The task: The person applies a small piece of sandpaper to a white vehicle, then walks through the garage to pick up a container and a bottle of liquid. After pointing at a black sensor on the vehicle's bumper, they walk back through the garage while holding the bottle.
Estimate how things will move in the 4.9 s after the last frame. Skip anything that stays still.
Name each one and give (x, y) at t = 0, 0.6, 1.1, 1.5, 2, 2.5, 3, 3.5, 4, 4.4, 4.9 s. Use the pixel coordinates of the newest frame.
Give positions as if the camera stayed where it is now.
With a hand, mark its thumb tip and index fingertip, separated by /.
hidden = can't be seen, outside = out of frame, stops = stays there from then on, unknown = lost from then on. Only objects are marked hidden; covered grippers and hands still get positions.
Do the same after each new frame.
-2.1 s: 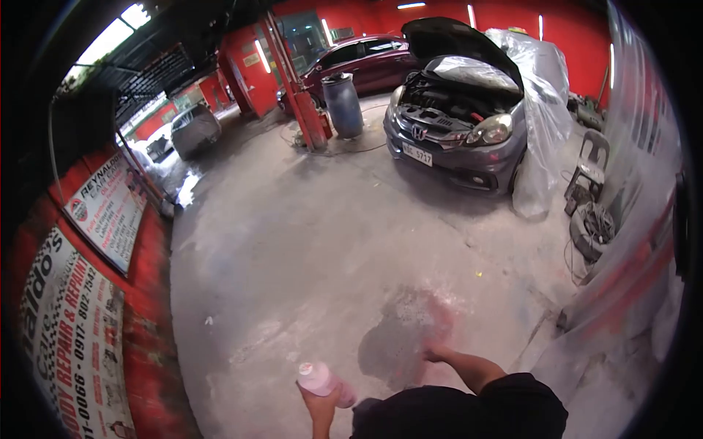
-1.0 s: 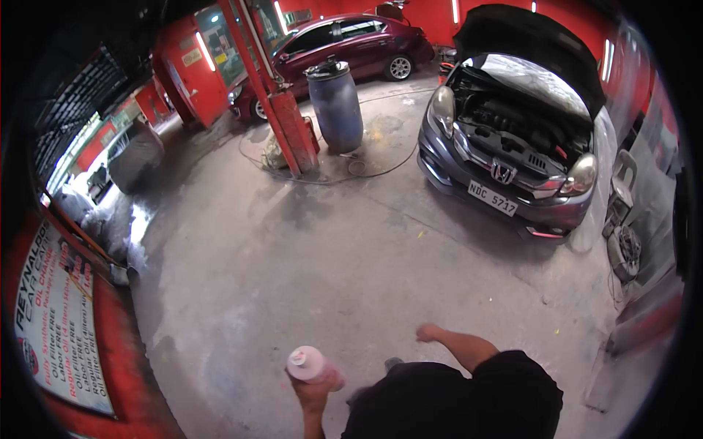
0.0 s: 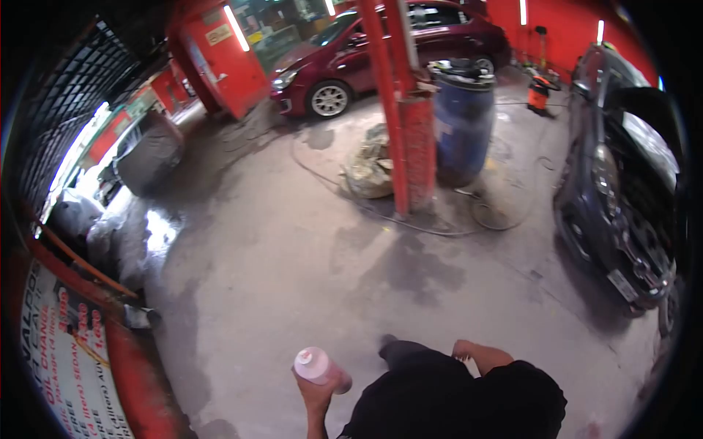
pink bottle with white cap: (321, 370) (214, 223) (206, 154) (194, 140) (188, 124) (182, 116) (181, 110) (179, 106) (176, 106) stops
left hand: (332, 371)/(299, 355) (220, 220)/(209, 219) (211, 152)/(205, 154) (198, 137)/(192, 140) (190, 122)/(188, 124) (185, 114)/(181, 117) (183, 109)/(181, 110) (181, 104)/(179, 105) (178, 104)/(176, 105) stops
right hand: (449, 355)/(454, 356) (305, 235)/(308, 232) (287, 192)/(289, 193) (235, 134)/(237, 133) (236, 136)/(237, 138) (210, 117)/(211, 118) (183, 110)/(183, 110) (181, 106)/(181, 105) (177, 106)/(177, 105) (179, 104)/(180, 103) (175, 102)/(174, 100)

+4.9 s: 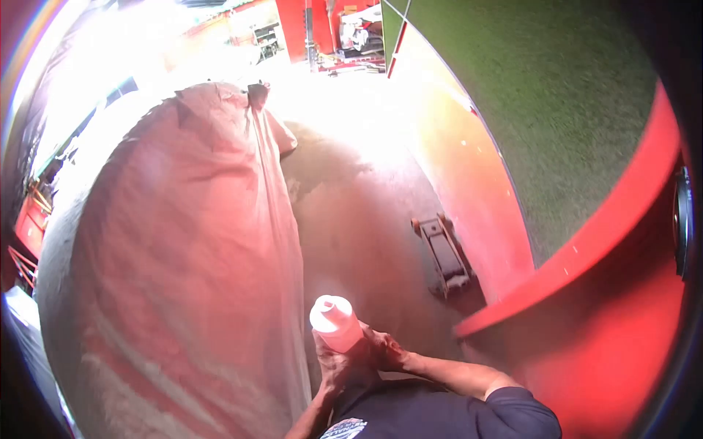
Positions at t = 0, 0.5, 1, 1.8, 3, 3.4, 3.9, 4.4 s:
pink bottle with white cap: (337, 326) (334, 142) (315, 74) (304, 49) (266, 50) (252, 53) (247, 51) (242, 48)
left hand: (355, 338)/(324, 316) (338, 142)/(330, 133) (322, 73)/(312, 73) (307, 49)/(303, 50) (268, 50)/(265, 51) (255, 52)/(251, 53) (248, 50)/(246, 51) (244, 48)/(242, 49)
right hand: (353, 352)/(350, 318) (330, 166)/(337, 150) (317, 80)/(320, 74) (333, 76)/(336, 79) (294, 67)/(295, 68) (268, 56)/(268, 57) (262, 59)/(263, 60) (253, 54)/(253, 55)

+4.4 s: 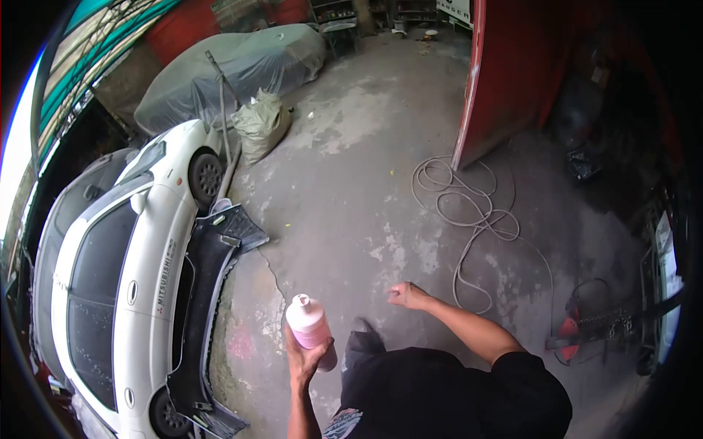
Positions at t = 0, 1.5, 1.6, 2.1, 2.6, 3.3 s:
pink bottle with white cap: (311, 328) (332, 36) (337, 30) (352, 18) (357, 12) (374, 1)
left hand: (333, 337)/(301, 314) (335, 34)/(331, 36) (339, 28)/(337, 29) (355, 15)/(353, 16) (358, 12)/(355, 12) (376, 1)/(374, 1)
right hand: (390, 298)/(388, 288) (331, 39)/(335, 38) (335, 33)/(340, 33) (352, 20)/(353, 22) (364, 22)/(365, 23) (394, 29)/(397, 31)

